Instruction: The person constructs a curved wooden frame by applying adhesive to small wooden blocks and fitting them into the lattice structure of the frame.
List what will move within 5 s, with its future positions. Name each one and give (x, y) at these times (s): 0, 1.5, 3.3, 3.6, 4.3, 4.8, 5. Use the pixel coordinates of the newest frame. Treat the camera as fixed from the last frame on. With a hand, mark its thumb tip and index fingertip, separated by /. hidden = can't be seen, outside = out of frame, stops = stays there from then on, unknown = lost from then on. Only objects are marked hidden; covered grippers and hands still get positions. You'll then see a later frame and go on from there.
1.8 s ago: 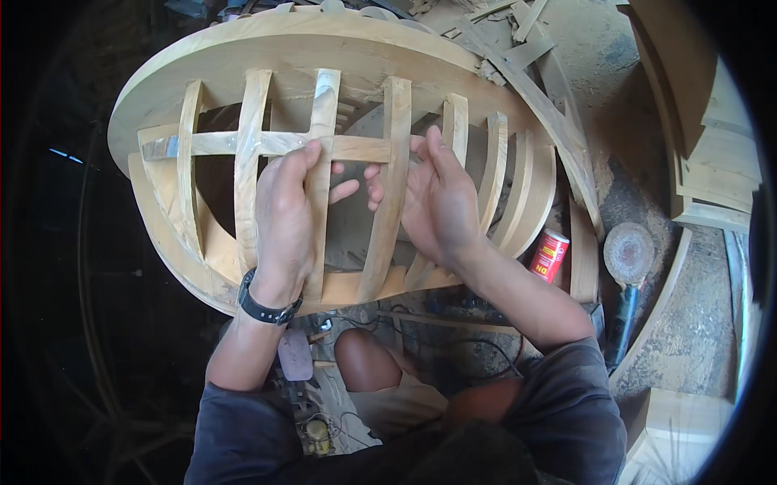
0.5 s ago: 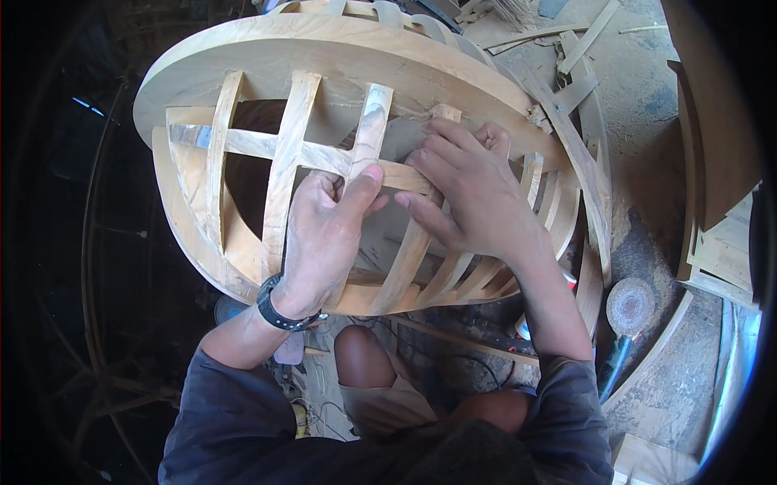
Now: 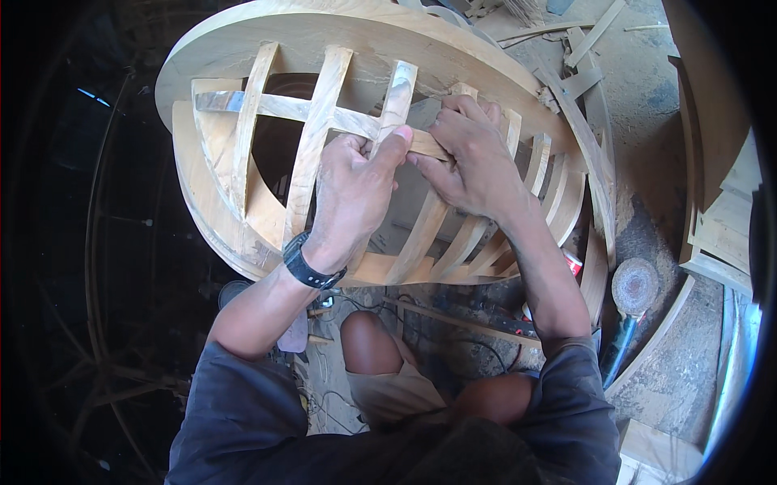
small wooden block: (427, 145) (432, 161) (429, 145) (424, 143) hidden hidden hidden
left hand: (411, 132)/(399, 161) (411, 186)/(392, 177) (384, 126)/(404, 154) (395, 124)/(410, 145) (466, 248)/(431, 195) stops
right hand: (422, 164)/(436, 142) (490, 126)/(451, 128) (487, 135)/(444, 141) (484, 139)/(462, 138) (453, 144)/(463, 108) (460, 139)/(455, 113) (460, 144)/(454, 112)

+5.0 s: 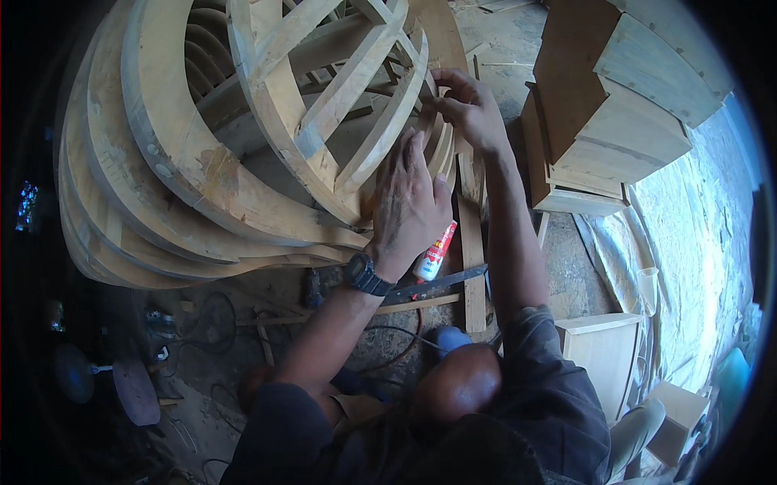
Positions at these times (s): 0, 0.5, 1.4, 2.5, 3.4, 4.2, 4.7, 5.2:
small wooden block: hidden hidden hidden (418, 244) (450, 239) (383, 259) (414, 261) (399, 251)
red and white glue bottle with red nozzle: (436, 250) (436, 250) (436, 250) hidden (561, 134) (487, 171) (467, 183) (466, 178)
left hand: (443, 174)/(417, 130) (460, 125)/(406, 79) (447, 119)/(423, 90) (423, 264)/(417, 227) (447, 257)/(445, 224) (433, 275)/(395, 246) (440, 254)/(412, 245) (427, 254)/(401, 241)
right hand: (433, 99)/(427, 78) (430, 81)/(417, 72) (421, 50)/(415, 71) (426, 245)/(447, 234) (641, 110)/(592, 74) (558, 132)/(505, 126) (537, 138)/(488, 136) (547, 135)/(502, 129)

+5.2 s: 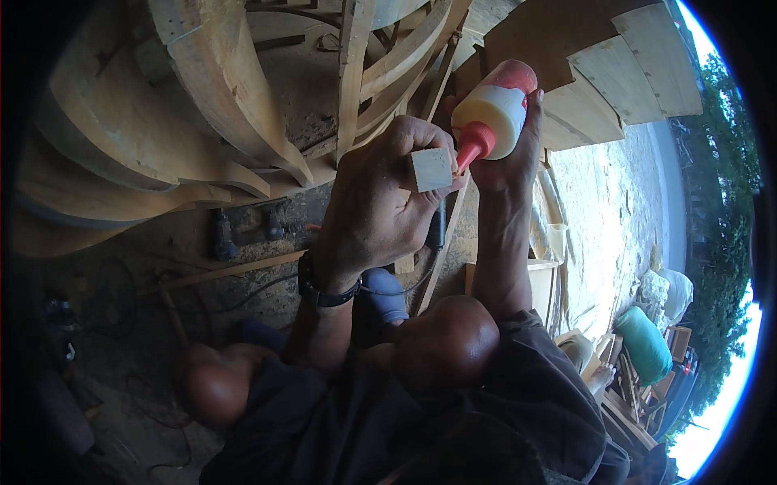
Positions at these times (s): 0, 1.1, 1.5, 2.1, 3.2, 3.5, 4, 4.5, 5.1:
small wooden block: (431, 170) (402, 173) (406, 181) (398, 173) (374, 187) (370, 182) (361, 179) (367, 183) (369, 202)
red and white glue bottle with red nozzle: (493, 112) (527, 116) (531, 116) (540, 118) (534, 118) (523, 112) (527, 113) (519, 113) (505, 116)
left hand: (462, 176)/(443, 158) (442, 161)/(417, 152) (438, 160)/(419, 155) (430, 159)/(408, 155) (421, 159)/(392, 158) (414, 160)/(389, 157) (412, 161)/(382, 158) (417, 161)/(385, 161) (416, 160)/(385, 170)
right hand: (546, 98)/(508, 81) (583, 117)/(548, 87) (586, 120)/(553, 91) (593, 128)/(562, 94) (588, 129)/(552, 94) (576, 122)/(537, 93) (580, 126)/(546, 100) (573, 124)/(538, 99) (564, 119)/(524, 90)

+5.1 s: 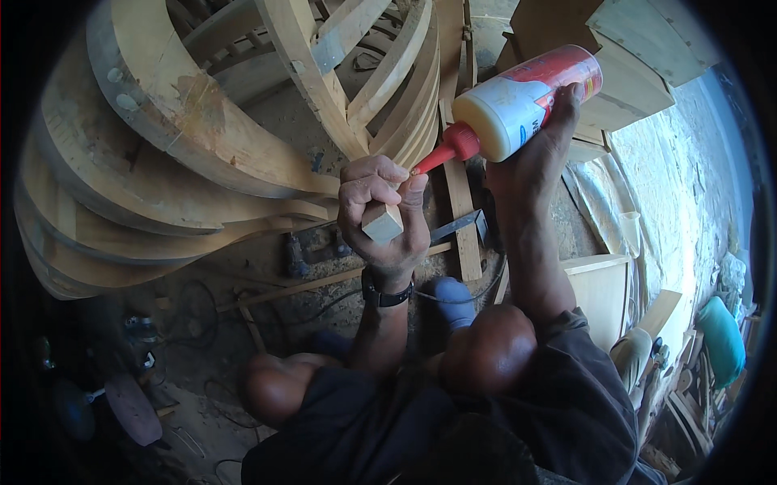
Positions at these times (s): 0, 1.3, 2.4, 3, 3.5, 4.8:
small wooden block: (382, 223) (381, 215) (388, 222) (379, 219) (373, 202) (381, 172)
red and white glue bottle with red nozzle: (522, 104) (531, 98) (525, 99) (518, 105) (526, 99) (556, 101)
left hand: (425, 174)/(392, 190) (421, 174)/(393, 186) (423, 189)/(399, 195) (429, 180)/(392, 187) (419, 177)/(392, 178) (409, 174)/(395, 170)
right hand: (583, 92)/(534, 70) (578, 95)/(538, 79) (573, 92)/(530, 75) (570, 93)/(531, 73) (579, 96)/(533, 76) (602, 116)/(561, 86)

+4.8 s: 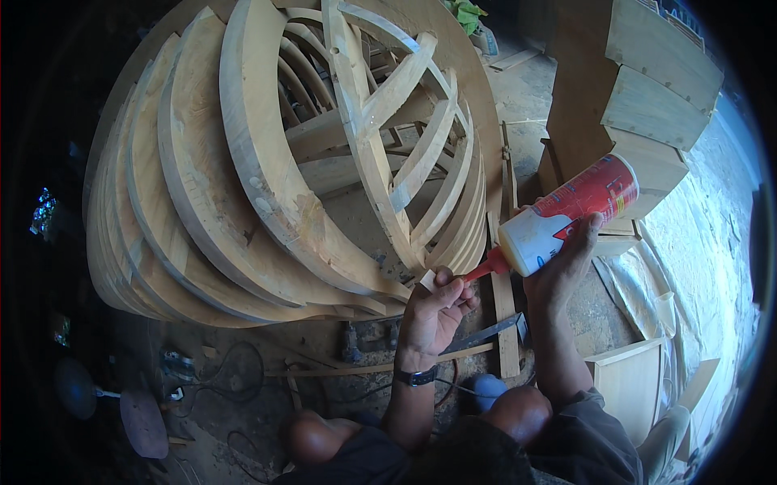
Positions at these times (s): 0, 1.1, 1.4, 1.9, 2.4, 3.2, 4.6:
small wooden block: (431, 281) (434, 272) (425, 269) (401, 270) (414, 268) (429, 262) (494, 171)
red and white glue bottle with red nozzle: (565, 216) (622, 116) (657, 116) (616, 152) (594, 144) (571, 140) (658, 188)
left hand: (451, 284)/(441, 280) (410, 271)/(445, 231) (394, 262)/(433, 219) (381, 274)/(402, 233) (412, 285)/(418, 233) (425, 277)/(429, 234) (496, 176)/(499, 165)
right hand: (600, 221)/(570, 200) (735, 145)/(630, 58) unknown

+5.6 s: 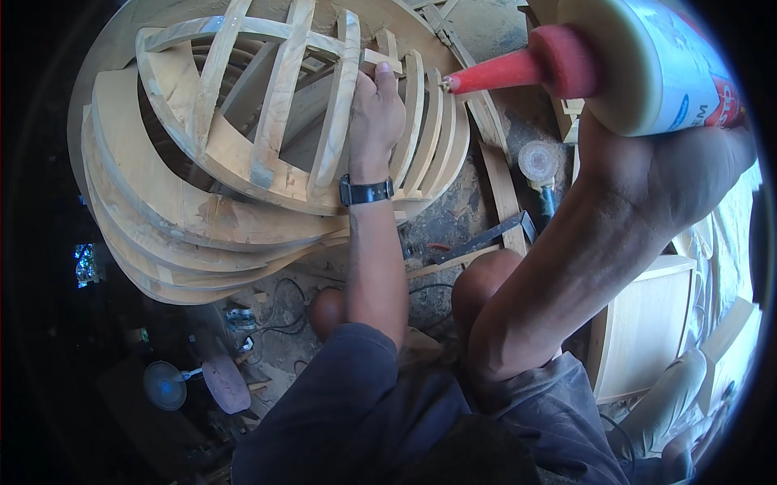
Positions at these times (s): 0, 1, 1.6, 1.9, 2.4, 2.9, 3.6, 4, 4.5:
small wooden block: (382, 63) (379, 58) (383, 63) (380, 57) (388, 59) (395, 60) (422, 143) (394, 156) (386, 162)
red and white glue bottle with red nozzle: (649, 67) (651, 79) (639, 71) (640, 70) (648, 76) (651, 70) (501, 35) (396, 60) (352, 67)
left hand: (390, 61)/(389, 62) (401, 58)/(383, 56) (379, 62)/(360, 55) (376, 62)/(368, 56) (379, 66)/(376, 61) (393, 65)/(392, 62) (409, 159)/(420, 129) (383, 172)/(396, 145) (374, 176)/(384, 146)
right hand: (676, 278)/(643, 175) (657, 287)/(615, 190) unknown

